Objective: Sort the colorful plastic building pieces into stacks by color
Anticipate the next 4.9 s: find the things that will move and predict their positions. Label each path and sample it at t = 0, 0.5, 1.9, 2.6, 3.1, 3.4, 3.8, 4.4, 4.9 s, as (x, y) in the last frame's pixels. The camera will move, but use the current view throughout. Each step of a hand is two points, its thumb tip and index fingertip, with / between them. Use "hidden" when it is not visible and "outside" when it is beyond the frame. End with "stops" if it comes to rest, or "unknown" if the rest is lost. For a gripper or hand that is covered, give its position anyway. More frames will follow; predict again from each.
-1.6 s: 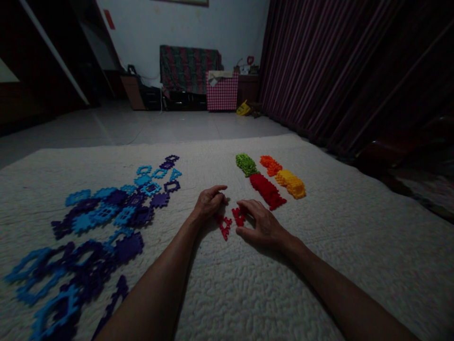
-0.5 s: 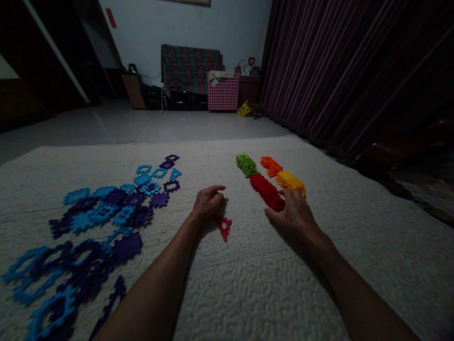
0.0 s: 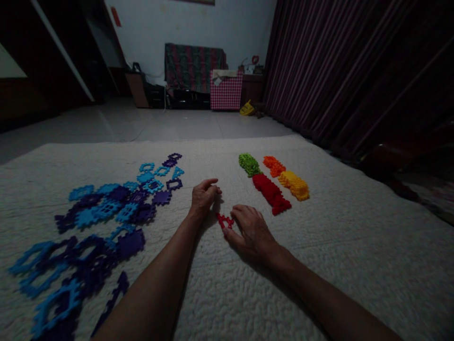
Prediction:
red triangular plastic piece: (225, 221) (242, 213) (282, 212) stops
pile of blue and purple plastic pieces: (108, 221) (108, 221) (108, 221) (108, 221) (108, 221) (108, 221) (108, 221) (126, 212) (134, 210)
left hand: (217, 187)/(218, 180) (218, 188)/(219, 181) (220, 189)/(220, 183) (219, 190)/(220, 184) (218, 189)/(219, 183) (210, 204)/(217, 196) (160, 194)/(168, 187) (125, 188)/(121, 184) (151, 188)/(148, 186)
right hand: (226, 229)/(229, 220) (245, 222)/(243, 218) (280, 208)/(283, 204) (277, 207)/(283, 201) (241, 210)/(235, 205) (225, 203)/(221, 199) stops

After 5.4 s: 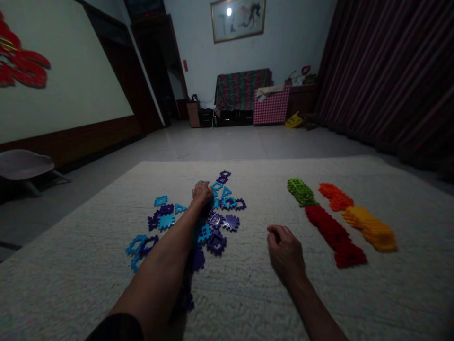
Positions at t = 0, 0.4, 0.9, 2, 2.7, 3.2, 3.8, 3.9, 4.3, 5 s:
pile of blue and purple plastic pieces: (200, 220) (202, 220) (204, 219) (207, 219) (208, 222) (210, 221) (204, 227) (204, 227) (203, 228) (206, 225)
left hand: (210, 187)/(209, 183) (216, 192)/(215, 188) (214, 190)/(215, 187) (226, 184)/(225, 185) (231, 181)/(232, 179) (232, 194)/(231, 190) (185, 200)/(188, 196) (179, 199)/(182, 195) (177, 203)/(173, 201) (205, 201)/(207, 194)

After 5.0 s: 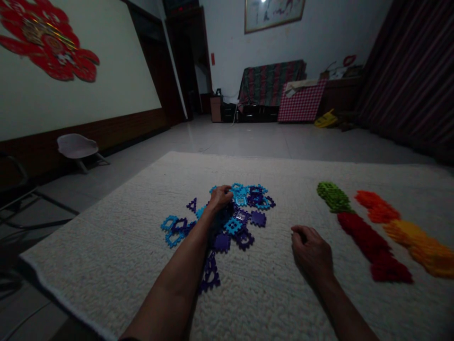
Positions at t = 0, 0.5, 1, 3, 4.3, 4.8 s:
pile of blue and purple plastic pieces: (228, 217) (224, 219) (225, 217) (231, 227) (240, 220) (241, 220)
left hand: (230, 193)/(231, 187) (205, 195)/(208, 195) (201, 187)/(205, 188) (194, 238)/(199, 234) (230, 215)/(233, 209) (213, 233)/(218, 228)
right hand: (297, 234)/(291, 230) (297, 234)/(292, 230) (298, 235)/(292, 230) (267, 251)/(271, 235) (245, 233)/(238, 224) (199, 311)/(204, 264)

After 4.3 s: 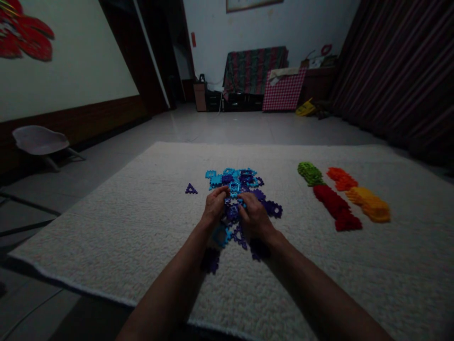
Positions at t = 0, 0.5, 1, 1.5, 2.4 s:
pile of blue and purple plastic pieces: (236, 197) (237, 196) (237, 196) (237, 196) (241, 189)
purple square plastic piece: (210, 260) (209, 256) (217, 243) (241, 219) (245, 194)
left hand: (226, 194)/(228, 189) (212, 211)/(216, 207) (222, 215)/(227, 211) (228, 213)/(230, 207) (239, 192)/(240, 187)
right hand: (240, 208)/(234, 201) (207, 271)/(207, 237) (220, 251)/(210, 236) (248, 224)/(246, 227) (249, 197)/(249, 188)

